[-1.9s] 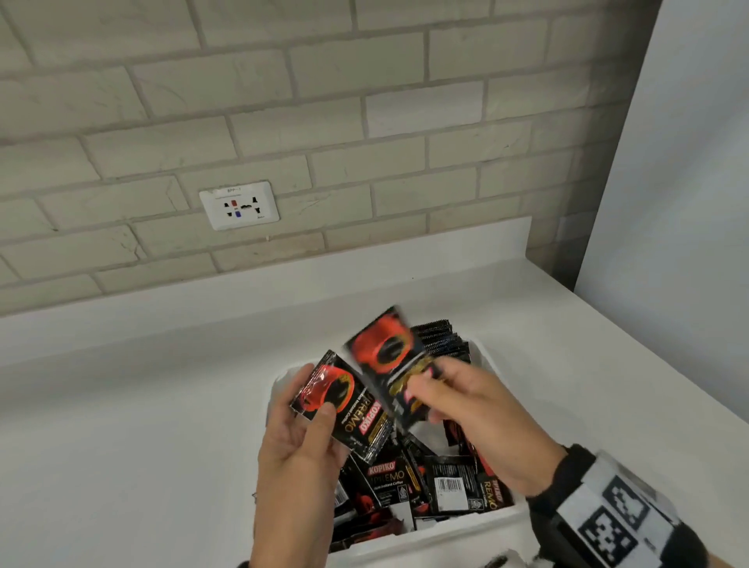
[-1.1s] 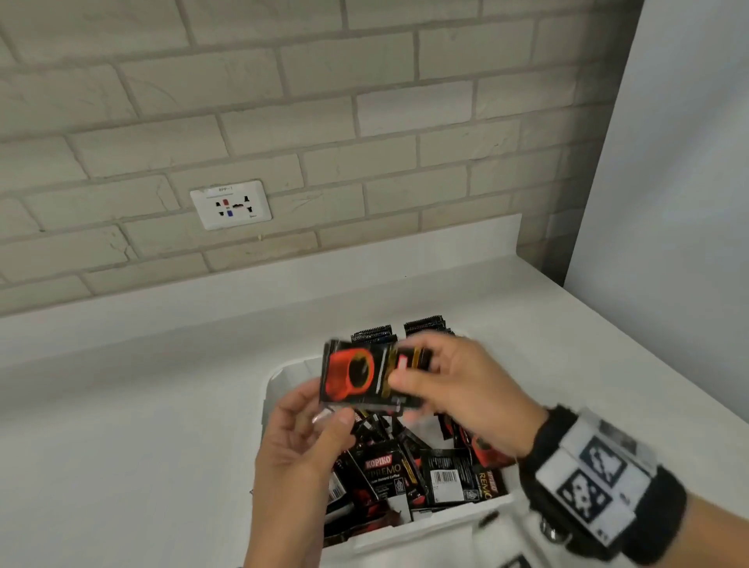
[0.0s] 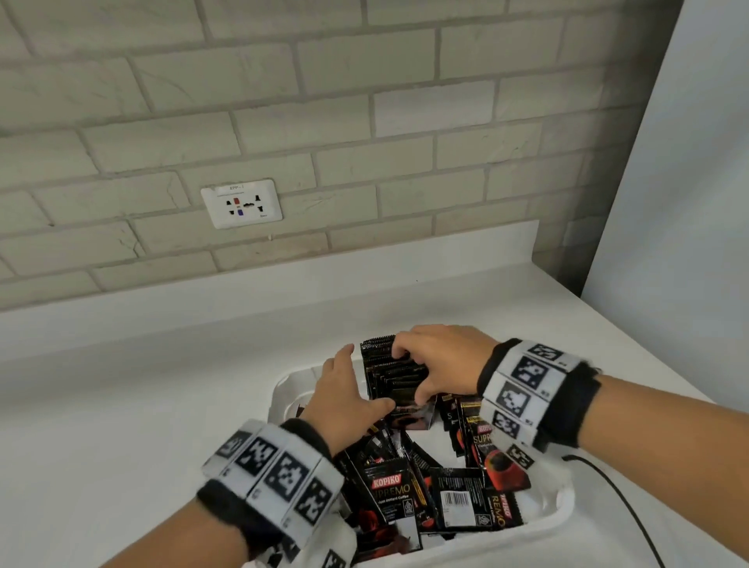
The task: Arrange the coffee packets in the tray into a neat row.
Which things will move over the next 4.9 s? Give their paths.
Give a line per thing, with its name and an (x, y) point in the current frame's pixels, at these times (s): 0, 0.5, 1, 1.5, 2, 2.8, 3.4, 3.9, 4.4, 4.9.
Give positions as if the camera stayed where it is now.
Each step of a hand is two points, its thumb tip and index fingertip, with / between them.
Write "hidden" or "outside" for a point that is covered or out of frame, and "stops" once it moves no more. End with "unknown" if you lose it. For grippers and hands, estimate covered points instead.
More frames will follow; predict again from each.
bunch of black coffee packets: hidden hidden hidden hidden (378, 467) (365, 463) (379, 405) (409, 443) (318, 512) (289, 527)
left hand: (394, 392)/(354, 332) (395, 387)/(358, 327) (383, 380)/(363, 342) (378, 374)/(362, 326) (314, 379)/(314, 335) outside/(334, 455) (316, 547)/(327, 449) (376, 518)/(344, 376) (350, 475)/(308, 455) outside/(281, 462)
right hand: (409, 400)/(389, 351) (418, 389)/(399, 337) (414, 386)/(387, 350) (408, 384)/(390, 342) (416, 488)/(406, 437) (361, 495)/(377, 467) (382, 398)/(389, 379) (411, 438)/(403, 403) (439, 464)/(420, 446) (507, 479)/(534, 488)

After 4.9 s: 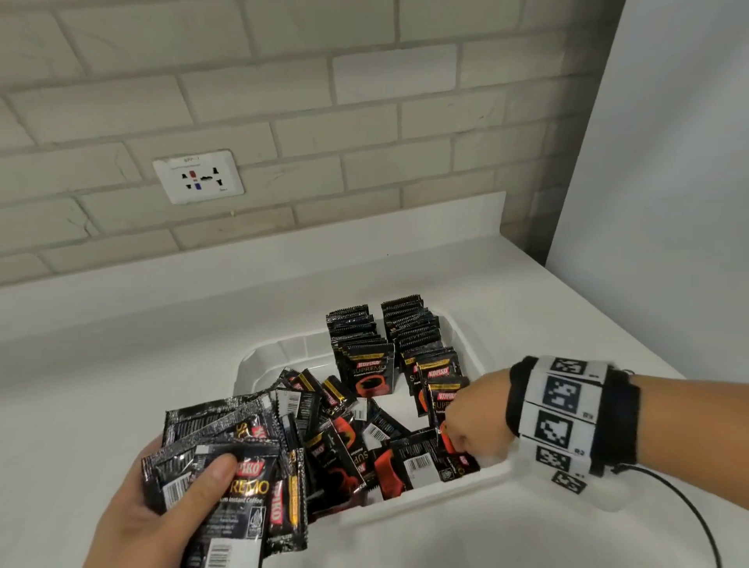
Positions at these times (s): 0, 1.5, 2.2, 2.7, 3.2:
right hand: (464, 434)/(487, 439) (441, 451)/(405, 425) (361, 443)/(347, 414) (363, 422)/(360, 434) (375, 417)/(358, 420)

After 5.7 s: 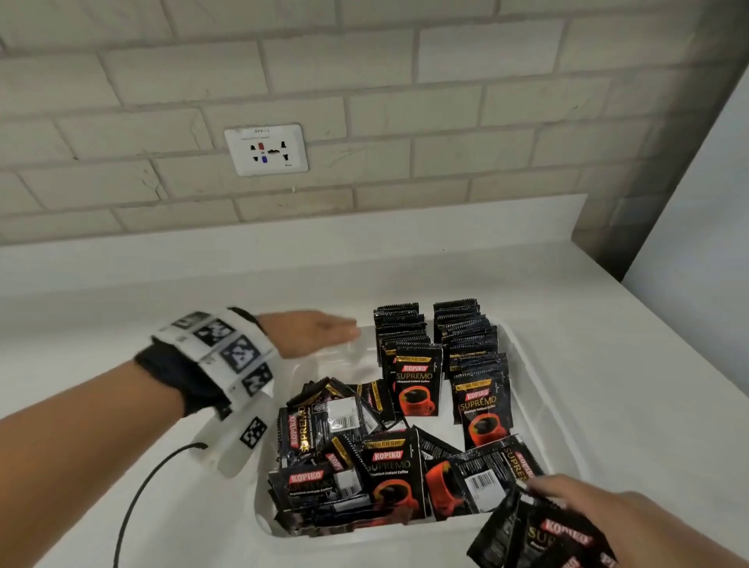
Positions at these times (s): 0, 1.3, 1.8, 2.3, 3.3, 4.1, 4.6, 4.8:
bunch of black coffee packets: hidden (409, 376) (417, 383) (433, 390) (446, 436) (414, 414) (395, 407) (387, 408)
black coffee packet with red cup: hidden (524, 366) (465, 408) (479, 413) (480, 453) (461, 416) (462, 381) (442, 387)

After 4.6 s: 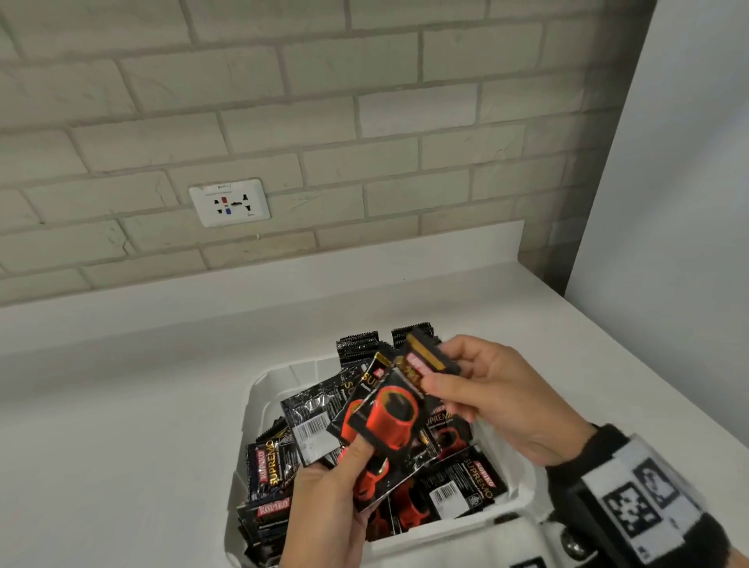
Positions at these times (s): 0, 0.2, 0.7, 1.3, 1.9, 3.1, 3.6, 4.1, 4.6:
bunch of black coffee packets: (351, 427) (343, 429) (309, 423) (199, 437) (216, 436) (282, 408) (296, 395) (304, 404) (302, 403)
black coffee packet with red cup: (404, 395) (391, 404) (375, 388) (306, 358) (296, 379) hidden hidden hidden hidden
black coffee packet with red cup: hidden hidden hidden hidden hidden (305, 345) (363, 401) (325, 418) (331, 431)
left hand: (376, 433)/(370, 456) (385, 433)/(371, 439) (357, 421)/(340, 404) (229, 429)/(221, 412) (240, 433)/(230, 421) (302, 411)/(295, 385) (292, 386)/(305, 364) (320, 407)/(318, 373) (313, 406)/(325, 373)
right hand: (414, 391)/(418, 369) (399, 382)/(405, 342) (382, 375)/(370, 359) (296, 342)/(293, 334) (299, 348)/(298, 345) (337, 339)/(333, 324) (388, 364)/(357, 346) (386, 387)/(323, 381) (339, 417)/(333, 356)

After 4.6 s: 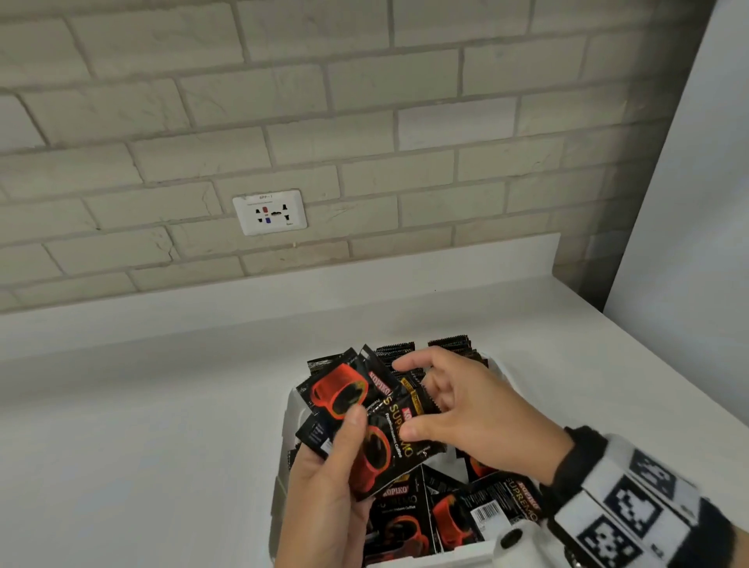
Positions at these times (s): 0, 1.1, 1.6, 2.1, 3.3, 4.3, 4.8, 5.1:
bunch of black coffee packets: (353, 412) (179, 409) (226, 398) (310, 378) (416, 409) (422, 419) (419, 418) (377, 392)
black coffee packet with red cup: (386, 443) (318, 392) (335, 396) stops
left hand: (367, 416)/(374, 384) (172, 401)/(181, 386) (223, 394)/(237, 383) (318, 377)/(327, 357) (411, 439)/(417, 394) (417, 446)/(407, 380) (411, 453)/(418, 385) (361, 417)/(372, 365)
right hand: (389, 428)/(384, 366) (323, 371)/(322, 374) (322, 357)/(313, 342) (332, 392)/(342, 350) (556, 378)/(518, 326) (430, 403)/(424, 361) (412, 399)/(405, 380) (373, 377)/(363, 354)

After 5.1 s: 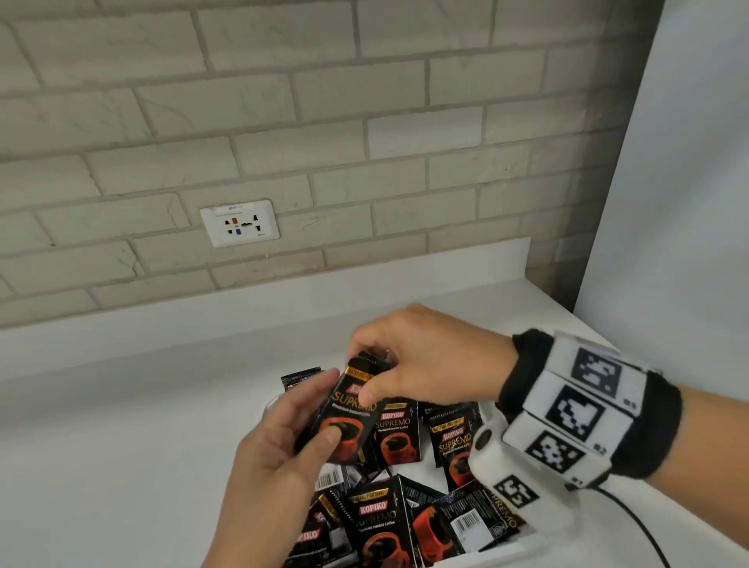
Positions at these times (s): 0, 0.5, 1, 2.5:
bunch of black coffee packets: (348, 410) (319, 375) hidden (312, 413)
handful of black coffee packets: hidden (313, 480) (313, 480) (344, 484)
left hand: (334, 435)/(343, 381) (258, 378)/(246, 340) (293, 407)/(287, 361) (335, 494)/(332, 470)
right hand: (344, 393)/(334, 369) (307, 367)/(294, 351) (290, 396)/(283, 392) (367, 519)/(343, 451)

